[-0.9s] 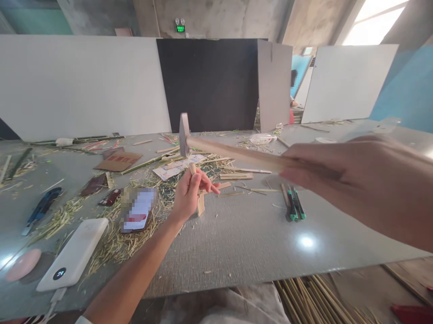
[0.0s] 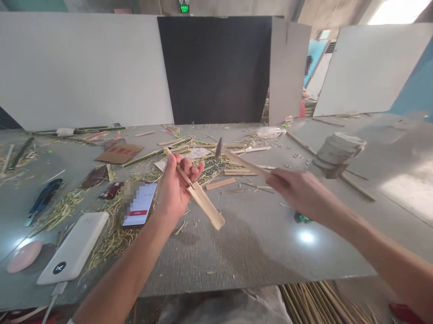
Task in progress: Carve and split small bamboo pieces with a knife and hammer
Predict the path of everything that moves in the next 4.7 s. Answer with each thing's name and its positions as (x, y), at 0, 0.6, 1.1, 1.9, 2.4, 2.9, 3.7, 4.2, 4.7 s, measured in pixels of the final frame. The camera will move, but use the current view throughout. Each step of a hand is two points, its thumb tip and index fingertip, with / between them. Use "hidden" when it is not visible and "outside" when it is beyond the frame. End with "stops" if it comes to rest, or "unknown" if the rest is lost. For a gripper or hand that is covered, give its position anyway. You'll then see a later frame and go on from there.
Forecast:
wooden-handled hammer: (249, 166) (231, 191) (235, 193) stops
wooden-handled carving knife: (179, 167) (184, 170) (182, 168) (201, 207) (206, 209) (206, 208) (201, 195) (179, 201) (179, 201)
short bamboo strip: (208, 204) (208, 200) (209, 199) (222, 210) (224, 212) (225, 214) (228, 189) (221, 199) (227, 193)
notched yellow-green bamboo strip: (205, 208) (205, 203) (207, 202) (222, 214) (224, 214) (225, 215) (226, 192) (218, 202) (210, 198)
left hand: (178, 152)/(181, 166) (179, 156)/(182, 167) (177, 156)/(182, 166) (203, 213)/(194, 217) (203, 213)/(196, 217) (208, 213)/(197, 219) (196, 201)/(194, 204) (220, 196)/(220, 202) (207, 190)/(208, 195)
right hand: (268, 180)/(281, 190) (246, 197)/(246, 196) (225, 201)/(224, 203) (230, 216)/(238, 222) (236, 215)/(241, 220) (233, 215)/(240, 219) (230, 191)/(229, 200) (220, 198)/(223, 209) (225, 192)/(225, 201)

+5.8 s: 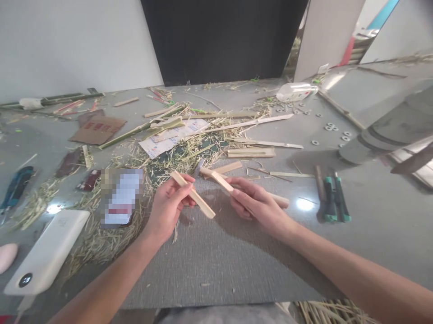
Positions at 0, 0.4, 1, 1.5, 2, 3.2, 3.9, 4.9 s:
wooden-handled hammer: (240, 184) (240, 184) (240, 184) (240, 184) (240, 184) (240, 184) (239, 184) (258, 172)
wooden-handled carving knife: (163, 202) (163, 202) (163, 202) (163, 202) (163, 202) hidden (176, 192) (154, 174)
short bamboo strip: (227, 186) (227, 190) (224, 197) (222, 199) (224, 200) (222, 213) (219, 213) (219, 213)
notched yellow-green bamboo strip: (194, 194) (207, 201) (207, 201) (208, 199) (212, 206) (202, 189) (202, 196) (193, 198)
left hand: (193, 184)/(194, 183) (208, 195)/(209, 197) (202, 189)/(208, 193) (203, 194)/(213, 196) (216, 204)/(216, 200) (193, 191)/(195, 192) (186, 188)/(191, 187) (158, 172)/(154, 165)
right hand: (232, 190)/(224, 188) (233, 196)/(226, 202) (232, 204)/(229, 208) (233, 201)/(229, 207) (232, 201)/(222, 200) (231, 207)/(231, 208) (243, 188)/(243, 184) (206, 196)/(210, 200)

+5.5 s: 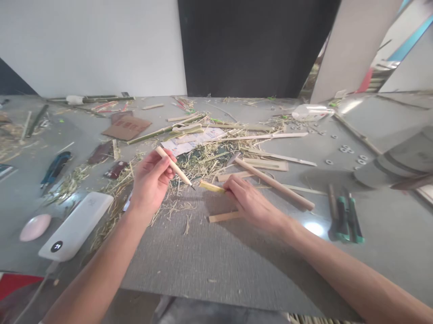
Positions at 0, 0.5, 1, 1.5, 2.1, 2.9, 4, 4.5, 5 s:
wooden-handled carving knife: (175, 167) (172, 167) (190, 193) (237, 254) (280, 234) (244, 202) (238, 196) stops
short bamboo strip: (227, 216) (218, 213) (224, 206) (205, 212) (196, 214) (218, 206) (221, 199) stops
left hand: (173, 157)/(171, 154) (168, 152)/(168, 155) (182, 185)/(187, 184) (236, 291)/(263, 290) (180, 222)/(201, 230) (217, 207)/(215, 212) (217, 203)/(215, 208) stops
right hand: (229, 191)/(227, 196) (221, 209)/(220, 215) (226, 208)/(221, 213) (247, 201)/(239, 205) (267, 222)/(264, 241) (242, 211)/(248, 220) (240, 207)/(240, 217) stops

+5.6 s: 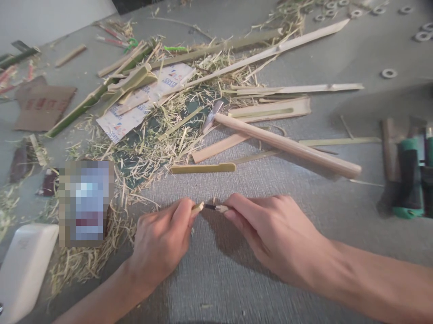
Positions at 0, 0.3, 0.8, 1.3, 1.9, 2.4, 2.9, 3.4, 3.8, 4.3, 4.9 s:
wooden-handled carving knife: (221, 209) (221, 209) (222, 210) (225, 216) (227, 217) (231, 218) (232, 225) (231, 227) (231, 227) (228, 227) (228, 221)
short bamboo strip: (197, 210) (200, 208) (201, 212) (203, 218) (204, 220) (207, 222) (208, 231) (210, 233) (210, 231) (209, 228) (208, 221)
left hand: (197, 210)/(192, 218) (199, 210)/(194, 218) (196, 213)/(194, 222) (203, 219)/(197, 225) (201, 217)/(197, 225) (204, 220)/(198, 227) (203, 222)/(194, 234) (198, 221)/(192, 234) (200, 222)/(190, 237) (203, 223)/(193, 232) (200, 218)/(193, 231)
right hand: (227, 212)/(241, 224) (229, 213)/(241, 224) (230, 212)/(243, 218) (233, 215)/(248, 222) (236, 217)/(252, 227) (238, 216)/(257, 228) (238, 224)/(257, 230) (237, 227)/(255, 229) (242, 228)/(256, 234) (247, 236)/(255, 240) (244, 229)/(253, 236)

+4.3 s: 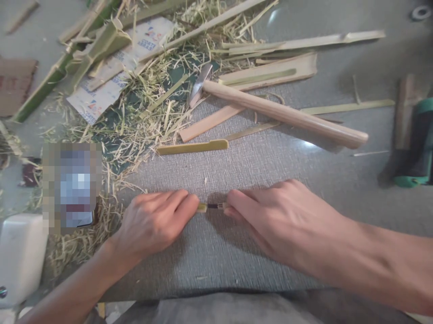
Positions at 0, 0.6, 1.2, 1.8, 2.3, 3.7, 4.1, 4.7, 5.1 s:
wooden-handled carving knife: (221, 206) (221, 200) (222, 194) (223, 204) (224, 205) (226, 216) (233, 216) (226, 224) (228, 219)
short bamboo strip: (201, 208) (200, 202) (196, 199) (191, 204) (195, 205) (200, 217) (189, 226) (195, 226) (201, 221)
left hand: (193, 203)/(185, 213) (191, 199)/(184, 212) (192, 198)/(193, 203) (193, 203)/(190, 206) (196, 207)/(192, 209) (189, 209)/(193, 222) (185, 221)/(185, 227) (191, 218)/(190, 228) (188, 211)/(192, 224)
right hand: (241, 213)/(248, 217) (237, 207)/(246, 213) (227, 200)/(248, 210) (231, 208)/(252, 221) (233, 206)/(254, 218) (235, 219)/(255, 231) (237, 226)/(257, 233) (234, 228)/(256, 241) (236, 223)/(259, 233)

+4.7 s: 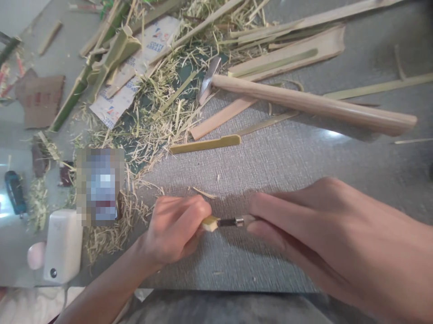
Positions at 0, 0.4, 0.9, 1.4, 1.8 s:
wooden-handled carving knife: (242, 221) (243, 217) (247, 210) (247, 207) (223, 198)
short bamboo strip: (210, 223) (216, 218) (223, 211) (225, 208) (194, 194)
left hand: (206, 215)/(206, 225) (202, 208)/(207, 221) (214, 205)/(210, 215) (214, 205)/(209, 212) (188, 202)/(185, 201)
right hand: (251, 226)/(275, 240) (252, 221)/(278, 232) (260, 217)/(277, 226) (260, 212)/(273, 216) (231, 197)/(244, 189)

